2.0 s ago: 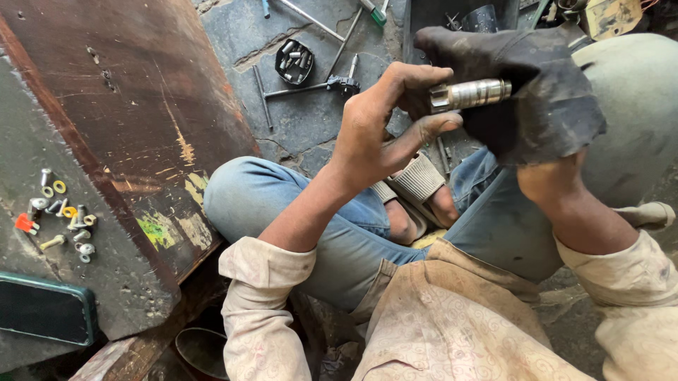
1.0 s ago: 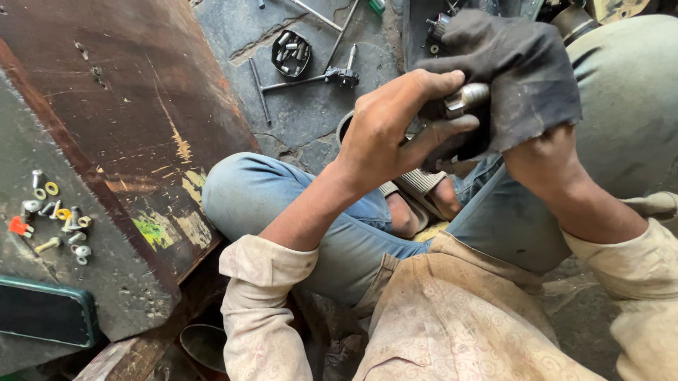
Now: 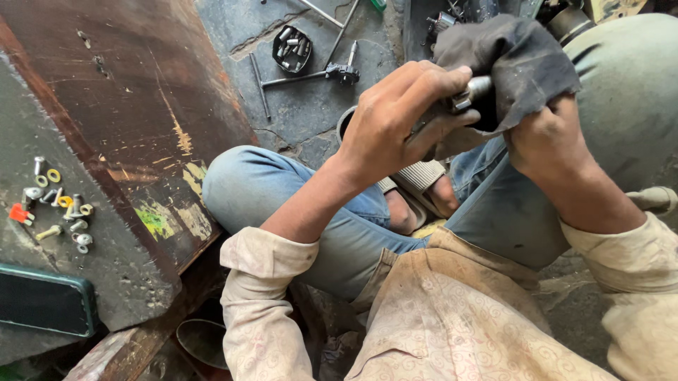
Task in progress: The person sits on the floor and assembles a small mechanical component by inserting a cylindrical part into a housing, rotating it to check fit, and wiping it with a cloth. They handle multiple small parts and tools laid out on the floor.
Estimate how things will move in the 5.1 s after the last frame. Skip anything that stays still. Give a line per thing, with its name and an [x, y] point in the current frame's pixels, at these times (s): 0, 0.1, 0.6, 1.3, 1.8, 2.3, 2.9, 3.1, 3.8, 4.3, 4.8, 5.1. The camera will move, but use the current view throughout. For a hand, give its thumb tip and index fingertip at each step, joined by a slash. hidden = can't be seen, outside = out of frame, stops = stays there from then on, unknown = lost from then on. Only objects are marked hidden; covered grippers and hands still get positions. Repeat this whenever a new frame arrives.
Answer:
cylindrical metal shaft: [475, 90] [487, 92] [473, 82] [474, 73] [473, 90] [469, 80] [482, 86] [477, 75] [469, 91] [450, 67] [462, 82] [467, 84]
dark grey cloth: [517, 69] [524, 69] [523, 75] [524, 59] [523, 65] [521, 61] [521, 64] [533, 61] [538, 85] [571, 78] [542, 85] [524, 103]
left hand: [466, 119]/[461, 76] [468, 120]/[471, 82] [464, 110]/[458, 68] [457, 104]/[452, 61] [465, 117]/[456, 76] [454, 108]/[445, 60] [464, 120]/[469, 88] [454, 112]/[451, 77] [452, 116]/[435, 68] [433, 101]/[400, 54] [445, 113]/[417, 64] [458, 113]/[435, 67]
right hand: [503, 109]/[494, 82] [497, 101]/[495, 82] [503, 114]/[496, 95] [494, 89]/[502, 70] [520, 110]/[517, 79] [505, 95]/[495, 84] [501, 86]/[501, 82] [537, 73]/[514, 53] [431, 122]/[427, 20] [478, 90]/[473, 37] [447, 126]/[444, 65] [427, 117]/[439, 39]

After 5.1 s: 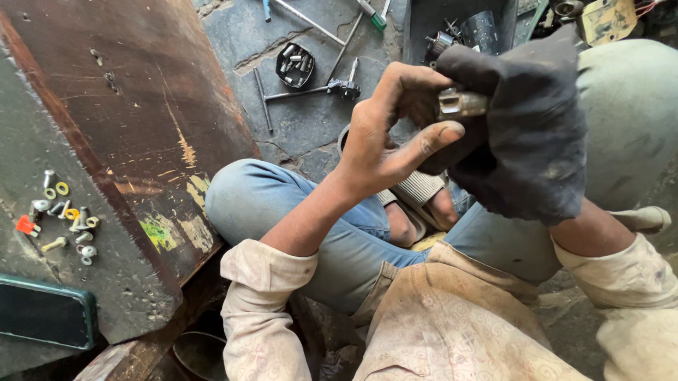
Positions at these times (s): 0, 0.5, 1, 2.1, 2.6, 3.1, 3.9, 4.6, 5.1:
cylindrical metal shaft: [466, 104] [472, 96] [461, 104] [462, 94] [462, 107] [462, 87] [452, 94] stops
dark grey cloth: [521, 125] [528, 118] [517, 118] [516, 119] [512, 117] [517, 117] [507, 108] [497, 121] [502, 115]
left hand: [457, 132]/[435, 87] [455, 126]/[433, 85] [459, 129]/[436, 87] [455, 124]/[431, 84] [444, 139]/[448, 101] [444, 115]/[424, 75] [447, 109]/[433, 88] [450, 118]/[436, 85] [449, 120]/[438, 79]
right hand: [428, 136]/[439, 63] [443, 160]/[454, 58] [440, 152]/[452, 61] [434, 157]/[447, 40] [441, 152]/[441, 70] [438, 174]/[473, 40] [437, 129]/[458, 42] [435, 127]/[449, 54] [446, 113]/[452, 50]

